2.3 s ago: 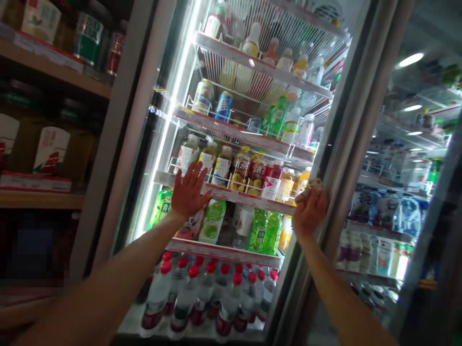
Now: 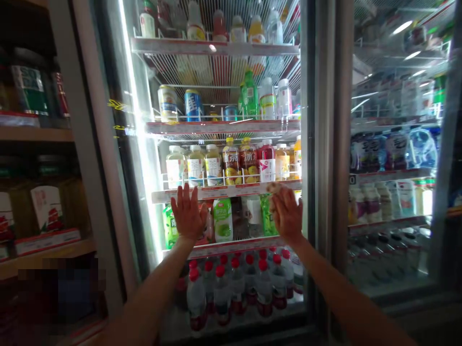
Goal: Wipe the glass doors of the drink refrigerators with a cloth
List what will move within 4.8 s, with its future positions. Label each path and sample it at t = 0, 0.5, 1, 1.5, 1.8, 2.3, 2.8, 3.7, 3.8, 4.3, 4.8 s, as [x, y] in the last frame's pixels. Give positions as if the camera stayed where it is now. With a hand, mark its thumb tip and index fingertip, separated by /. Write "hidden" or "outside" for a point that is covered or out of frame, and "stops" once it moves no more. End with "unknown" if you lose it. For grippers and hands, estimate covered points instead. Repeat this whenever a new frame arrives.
crumpled beige cloth: [277, 194] [287, 195] [296, 194] [300, 196] [254, 214] [265, 213] [279, 212] [281, 208] [300, 200] [302, 206] [303, 211]
left hand: [205, 205]/[196, 187] [208, 208]/[197, 190] [207, 213]/[200, 195] [206, 213]/[200, 196] [206, 215]/[200, 198] [205, 217]/[200, 200] [204, 221]/[201, 204] unknown
right hand: [276, 208]/[274, 194] [280, 209]/[279, 194] [284, 210]/[286, 194] [289, 212]/[295, 196] [263, 227]/[257, 214] [270, 226]/[266, 211] [279, 224]/[276, 210] [279, 222]/[277, 206] [289, 215]/[293, 199] [291, 222]/[294, 207] [292, 225]/[293, 210]

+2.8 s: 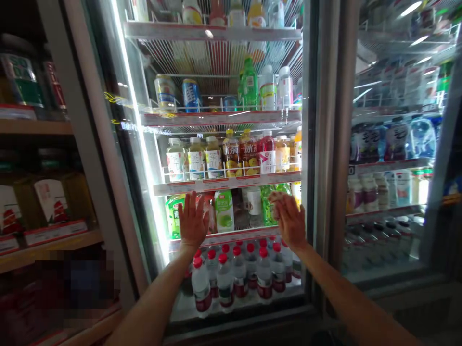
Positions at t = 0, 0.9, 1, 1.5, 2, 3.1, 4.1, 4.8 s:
crumpled beige cloth: [279, 202] [281, 198] [300, 190] [302, 196] [303, 200] [307, 196] [297, 194] [260, 204]
right hand: [279, 213]/[277, 200] [279, 211]/[278, 196] [289, 204]/[293, 189] [291, 212]/[294, 197] [292, 214]/[293, 200] [295, 210]/[297, 196] [295, 209]/[295, 195] [261, 219]/[256, 207]

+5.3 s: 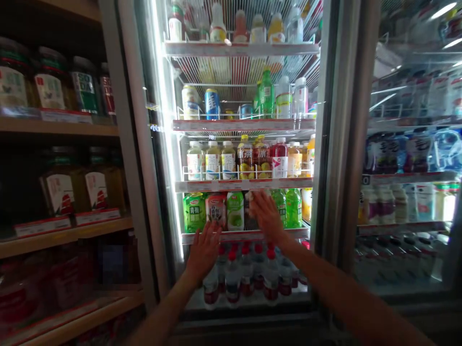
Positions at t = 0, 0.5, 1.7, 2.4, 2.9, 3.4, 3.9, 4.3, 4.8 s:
crumpled beige cloth: [256, 200] [239, 192] [235, 193] [163, 184] [167, 167] [172, 154] [173, 154] [225, 156] [218, 152]
left hand: [215, 241]/[221, 227] [199, 240]/[201, 225] [240, 201]/[238, 188] [186, 187]/[174, 175] [190, 175]/[183, 162] [195, 162]/[189, 148] [193, 158]/[185, 146] [230, 170]/[234, 159] [224, 163]/[225, 150]
right hand: [252, 215]/[247, 202] [236, 210]/[230, 197] [259, 198]/[252, 184] [272, 189]/[265, 177] [273, 185]/[272, 168] stops

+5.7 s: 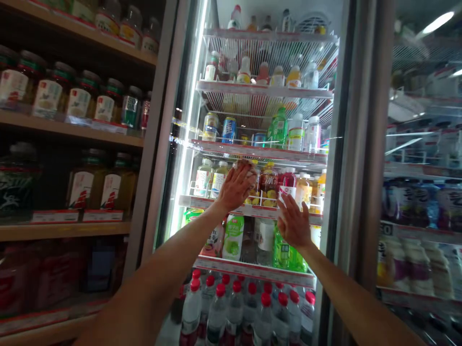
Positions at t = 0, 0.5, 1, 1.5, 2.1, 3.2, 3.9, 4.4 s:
crumpled beige cloth: [247, 173] [244, 171] [242, 173] [253, 189] [235, 190] [186, 190] [206, 201] [210, 225]
left hand: [248, 185]/[253, 175] [247, 185]/[253, 174] [245, 187]/[250, 176] [246, 201]/[256, 194] [234, 206]/[241, 196] [202, 202]/[201, 189] [214, 217]/[217, 203] [213, 238]/[218, 224]

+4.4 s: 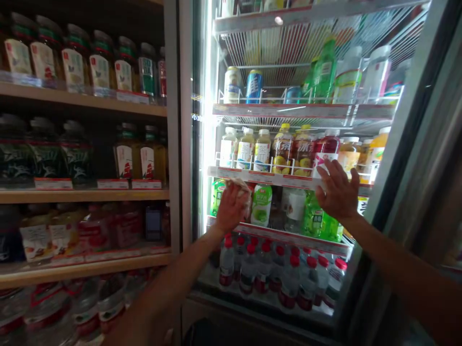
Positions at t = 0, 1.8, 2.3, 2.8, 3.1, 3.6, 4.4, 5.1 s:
crumpled beige cloth: [239, 192] [220, 189] [234, 178] [243, 161] [249, 149] [281, 151] [288, 159] [348, 156]
left hand: [242, 205]/[248, 192] [229, 205]/[233, 194] [242, 196]/[247, 184] unknown
right hand: [316, 186]/[317, 167] [317, 184]/[315, 165] [316, 185]/[316, 164] [317, 184]/[315, 165] [317, 184]/[315, 164] [270, 183]/[267, 163] [295, 179]/[288, 164] [338, 175]/[336, 159]

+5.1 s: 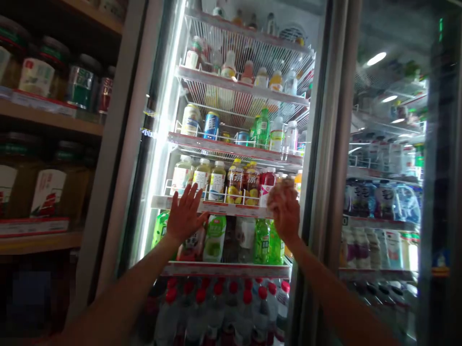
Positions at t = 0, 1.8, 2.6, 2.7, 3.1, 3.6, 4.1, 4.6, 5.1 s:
crumpled beige cloth: [282, 192] hidden [264, 231] [299, 230] [265, 243] [238, 246] [226, 246] [233, 229] [254, 238]
left hand: [210, 211]/[203, 189] [208, 211]/[202, 190] [208, 211]/[202, 189] [208, 211]/[202, 189] [204, 237]/[205, 219] [202, 252]/[204, 232] [224, 254]/[221, 251] [200, 246]/[201, 229] [204, 258]/[200, 236]

